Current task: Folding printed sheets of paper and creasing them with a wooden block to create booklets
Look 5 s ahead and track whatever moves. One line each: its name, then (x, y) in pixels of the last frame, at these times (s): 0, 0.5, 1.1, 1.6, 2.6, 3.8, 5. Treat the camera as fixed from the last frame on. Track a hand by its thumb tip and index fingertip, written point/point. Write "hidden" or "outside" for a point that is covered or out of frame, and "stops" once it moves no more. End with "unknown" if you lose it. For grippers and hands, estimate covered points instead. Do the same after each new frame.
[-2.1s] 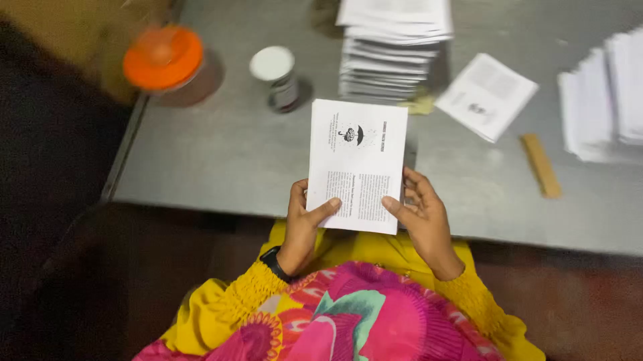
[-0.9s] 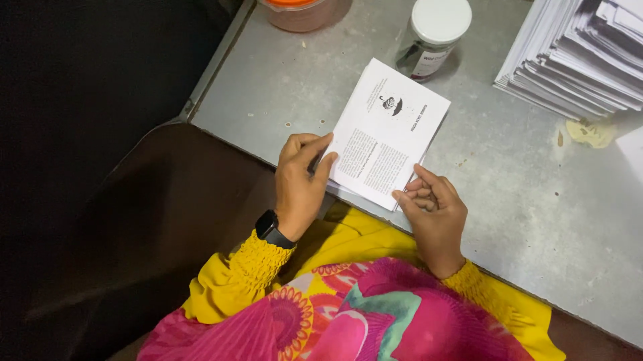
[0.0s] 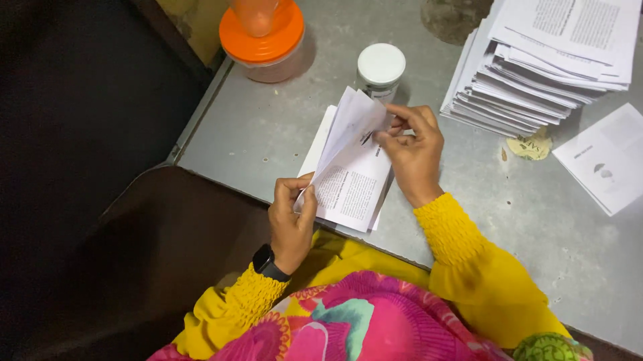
folded printed sheet: (349, 160) (370, 173) (525, 245) (553, 239) (556, 241) (598, 258) (477, 223)
left hand: (309, 191)/(308, 185) (327, 193)/(329, 190) (509, 270)/(516, 256) (508, 267)/(509, 247) (450, 260)/(467, 257) (555, 178)/(567, 170) (320, 196)/(309, 175)
right hand: (374, 134)/(386, 107) (421, 134)/(436, 111) (541, 256)/(568, 226) (504, 241)/(497, 222) (556, 330)/(582, 341) (573, 309)/(603, 278) (518, 292)/(505, 280)

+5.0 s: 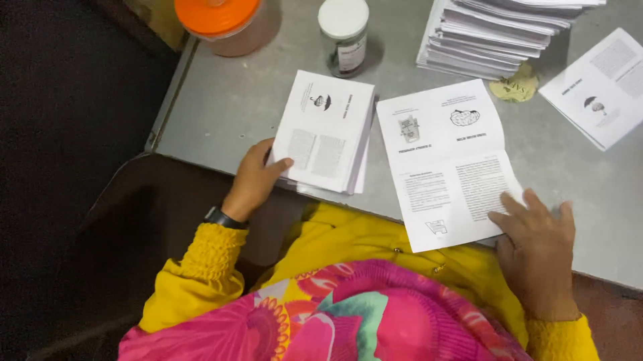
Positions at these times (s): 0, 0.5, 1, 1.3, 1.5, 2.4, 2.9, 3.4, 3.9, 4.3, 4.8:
stack of folded printed sheets: (323, 131) (349, 137) (335, 186) (318, 197) (311, 196) (293, 129) stops
folded printed sheet: (449, 163) (446, 152) (446, 152) (446, 152) (446, 152) (484, 156) (534, 166) (572, 132) (526, 122) (545, 121) (568, 159)
left hand: (294, 160)/(282, 141) (339, 102)/(326, 85) (296, 170)/(275, 171) (282, 198)/(283, 197) (276, 206)/(281, 203) (343, 222)/(349, 218) (506, 206)/(528, 183) (466, 182)/(474, 167) (455, 155)/(434, 137) (458, 156)/(428, 104) (468, 179)/(478, 134)
right hand: (505, 233)/(491, 223) (380, 232)/(366, 214) (356, 221)/(357, 218) (361, 212)/(354, 203) (383, 196)/(380, 183) (511, 232)/(514, 233) (579, 226)/(603, 209) (610, 199)/(626, 195) (445, 208)/(446, 205) (463, 211)/(458, 210) (616, 175)/(614, 176)

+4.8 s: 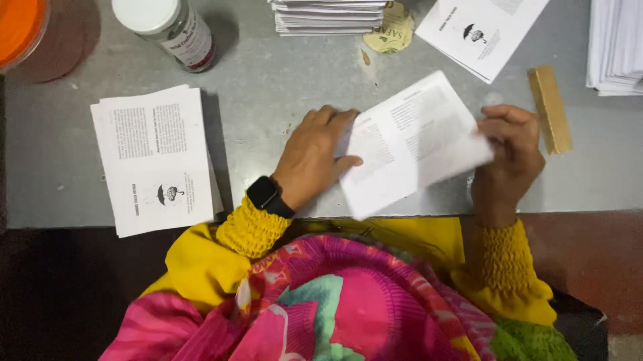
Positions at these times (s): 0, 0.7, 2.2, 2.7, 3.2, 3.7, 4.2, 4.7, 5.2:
folded printed sheet: (412, 143) (401, 140) (401, 132) (413, 133) (427, 138) (423, 128) (430, 119) stops
left hand: (358, 162)/(353, 111) (367, 193)/(371, 175) (377, 198)/(374, 155) (379, 201)/(378, 154) (383, 198)/(382, 156) (388, 200)/(382, 156) (407, 193)/(406, 180) (410, 164)/(411, 126) (410, 164)/(410, 124)
right hand: (483, 128)/(480, 131) (417, 144)/(442, 122) (420, 147)/(438, 123) (425, 147)/(451, 128) (433, 151)/(456, 115) (440, 143)/(455, 99) (453, 131)/(445, 108) (449, 126)/(449, 105) (450, 123)/(450, 102)

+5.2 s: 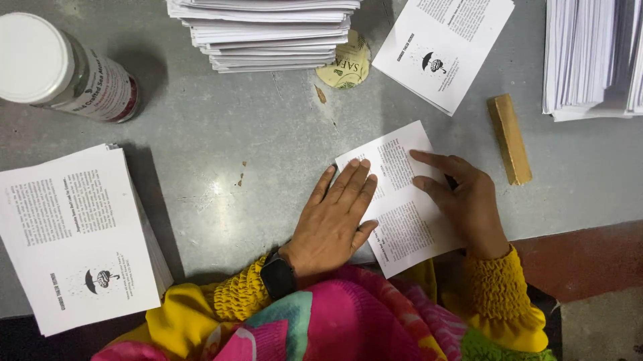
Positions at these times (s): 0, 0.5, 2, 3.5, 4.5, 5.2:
folded printed sheet: (400, 197) (395, 198) (396, 201) (393, 204) (384, 201) (390, 198)
left hand: (377, 223)/(374, 179) (393, 252)/(405, 231) (400, 269)/(408, 244) (395, 274)/(399, 252) (398, 262)/(397, 237) (334, 197)/(338, 187)
right hand: (415, 175)/(414, 151) (411, 178)/(411, 155) (411, 191)/(408, 164) (353, 201)/(360, 198) (344, 185)/(347, 181) (353, 215)/(358, 212)

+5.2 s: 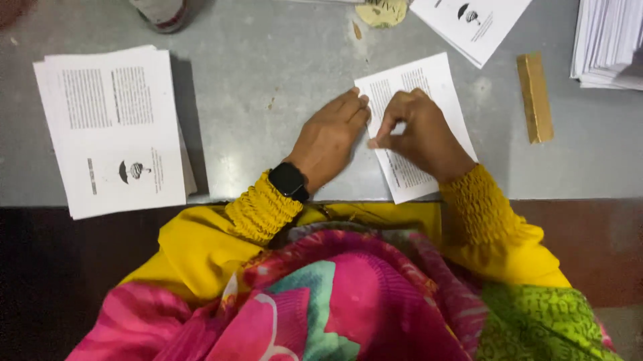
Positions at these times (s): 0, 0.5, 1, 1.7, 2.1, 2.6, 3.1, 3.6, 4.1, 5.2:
folded printed sheet: (416, 126) (415, 113) (417, 109) (425, 169) (384, 123) (386, 122) (384, 118) stops
left hand: (362, 121)/(366, 113) (365, 118)/(367, 103) (358, 98)/(361, 94) (369, 178)/(373, 173) (345, 170)/(325, 138) (347, 175)/(361, 148) (327, 154)/(353, 145) (340, 166)/(351, 141) (346, 167)/(359, 140) (360, 193)/(363, 188)
right hand: (376, 144)/(382, 139) (376, 174)/(394, 168) (406, 175)/(420, 165) (500, 173)/(497, 165) (424, 149)/(439, 129) (425, 186)/(433, 168) (400, 176)/(424, 148) (399, 168)/(432, 133) (407, 168)/(429, 144) (376, 175)/(377, 147)

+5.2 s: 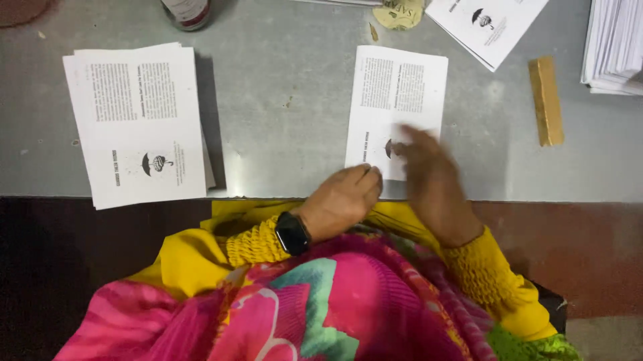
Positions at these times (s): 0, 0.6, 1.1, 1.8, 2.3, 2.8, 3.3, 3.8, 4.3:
folded printed sheet: (396, 112) (389, 107) (391, 107) (387, 110) (379, 111) (400, 96) (410, 98) stops
wooden block: (547, 100) (547, 100) (547, 100) (375, 129) (372, 51) (372, 102) (373, 150) (384, 114) (407, 131)
left hand: (375, 188)/(378, 184) (367, 186)/(371, 179) (373, 195)/(382, 182) (375, 196)/(381, 179) (376, 185)/(380, 174) (379, 175)/(382, 159) (356, 87)/(374, 77) (344, 87)/(373, 61) (380, 181)/(391, 158)
right hand: (391, 170)/(392, 142) (366, 116)/(347, 94) (375, 127)/(352, 122) (368, 138)/(362, 115) (363, 53)/(364, 35) (366, 107)/(363, 91) (377, 151)/(381, 158) (382, 116)/(368, 103) (405, 133)/(404, 121)

